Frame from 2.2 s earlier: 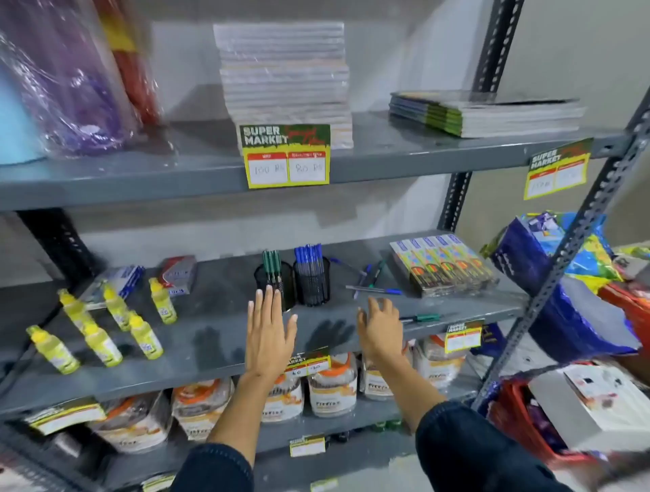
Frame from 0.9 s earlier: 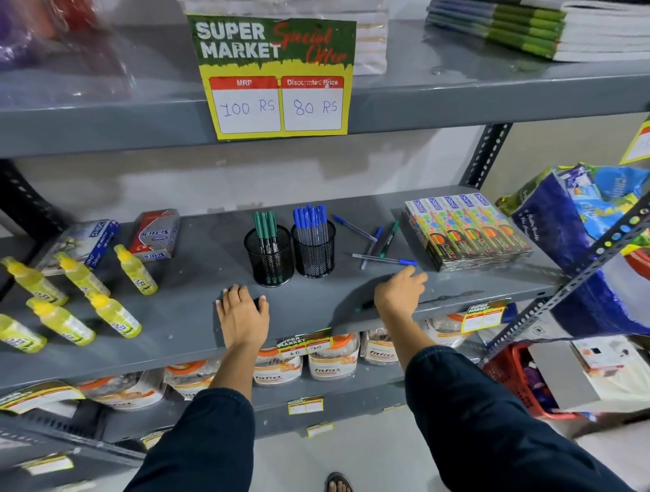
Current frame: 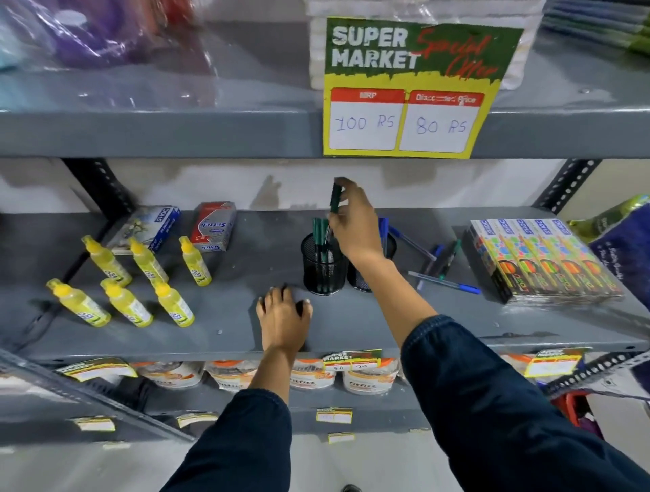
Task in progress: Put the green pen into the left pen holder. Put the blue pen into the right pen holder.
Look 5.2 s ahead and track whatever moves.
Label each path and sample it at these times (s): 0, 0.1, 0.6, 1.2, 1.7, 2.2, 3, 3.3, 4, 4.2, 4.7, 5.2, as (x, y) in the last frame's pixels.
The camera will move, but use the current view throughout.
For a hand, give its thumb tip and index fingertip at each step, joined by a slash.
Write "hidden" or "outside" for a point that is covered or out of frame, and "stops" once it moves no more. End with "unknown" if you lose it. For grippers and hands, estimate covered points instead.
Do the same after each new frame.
green pen: (332, 211) (326, 228) (325, 245) hidden hidden hidden hidden hidden hidden hidden hidden hidden
blue pen: (444, 283) (444, 283) (444, 283) (444, 283) (439, 283) (423, 213) hidden hidden hidden hidden hidden hidden
blue pen: (411, 242) (411, 242) (411, 242) (411, 242) (411, 242) (411, 242) (411, 242) (411, 242) (404, 217) (416, 211) (382, 230) hidden
right hand: (337, 212)/(336, 180) (330, 225)/(325, 195) (323, 234)/(328, 197) (468, 299)/(469, 284) (475, 295)/(467, 274) (441, 195)/(443, 179) (381, 216)/(387, 199) (418, 240)/(415, 233) (414, 232)/(409, 205) (416, 207)/(427, 166) (387, 240)/(386, 203) (411, 271)/(429, 256)

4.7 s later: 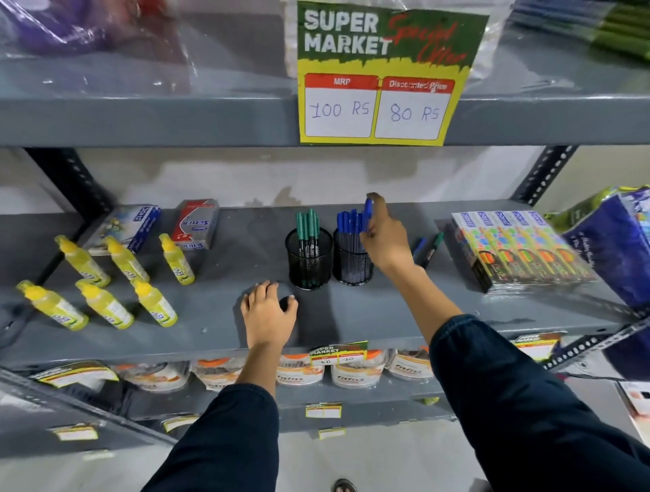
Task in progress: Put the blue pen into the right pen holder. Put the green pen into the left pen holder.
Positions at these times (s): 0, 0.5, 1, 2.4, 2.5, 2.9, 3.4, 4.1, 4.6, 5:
blue pen: (416, 251) (416, 251) (416, 251) (416, 251) (416, 251) (370, 229) hidden hidden hidden hidden
green pen: (432, 252) (432, 252) (432, 252) (432, 252) (432, 252) (432, 252) (432, 252) (408, 283) (383, 217) (319, 218)
right hand: (370, 233)/(369, 196) (395, 264)/(412, 249) (385, 263)/(392, 271) (416, 235)/(417, 233) (410, 240)/(410, 238) (365, 221)/(364, 221) (409, 258)/(427, 244) (406, 274)/(418, 263) (378, 202)/(396, 172) (321, 224)/(323, 186)

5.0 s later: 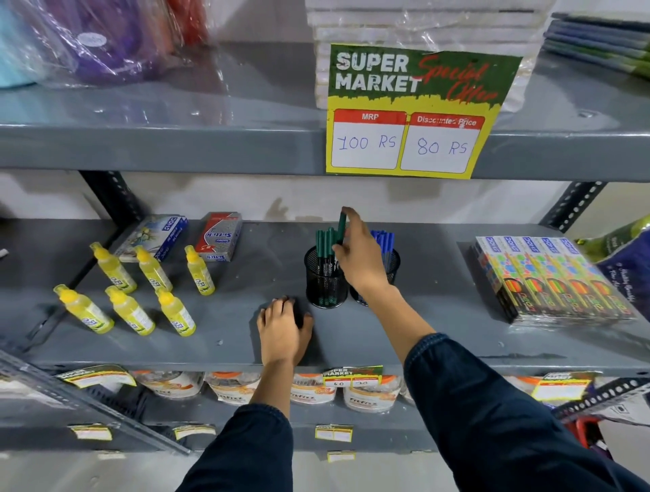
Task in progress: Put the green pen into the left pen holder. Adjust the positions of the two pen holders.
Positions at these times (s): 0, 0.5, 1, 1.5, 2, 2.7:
green pen: (339, 239) (326, 258) hidden hidden hidden hidden
black mesh holder with green pens: (326, 277) (326, 277) (326, 277) (328, 277) (331, 301) (335, 325)
black mesh holder with blue pens: (377, 273) (377, 273) (377, 273) (376, 278) (385, 308) (393, 340)
left hand: (306, 314)/(291, 303) (305, 314)/(292, 302) (316, 305)/(287, 290) (339, 289)/(317, 257) (344, 317)/(315, 277) (347, 348)/(318, 302)
right hand: (341, 243)/(345, 207) (330, 256)/(331, 220) (367, 260)/(415, 230) (365, 285)/(388, 255) (373, 314)/(398, 279) (382, 347)/(408, 305)

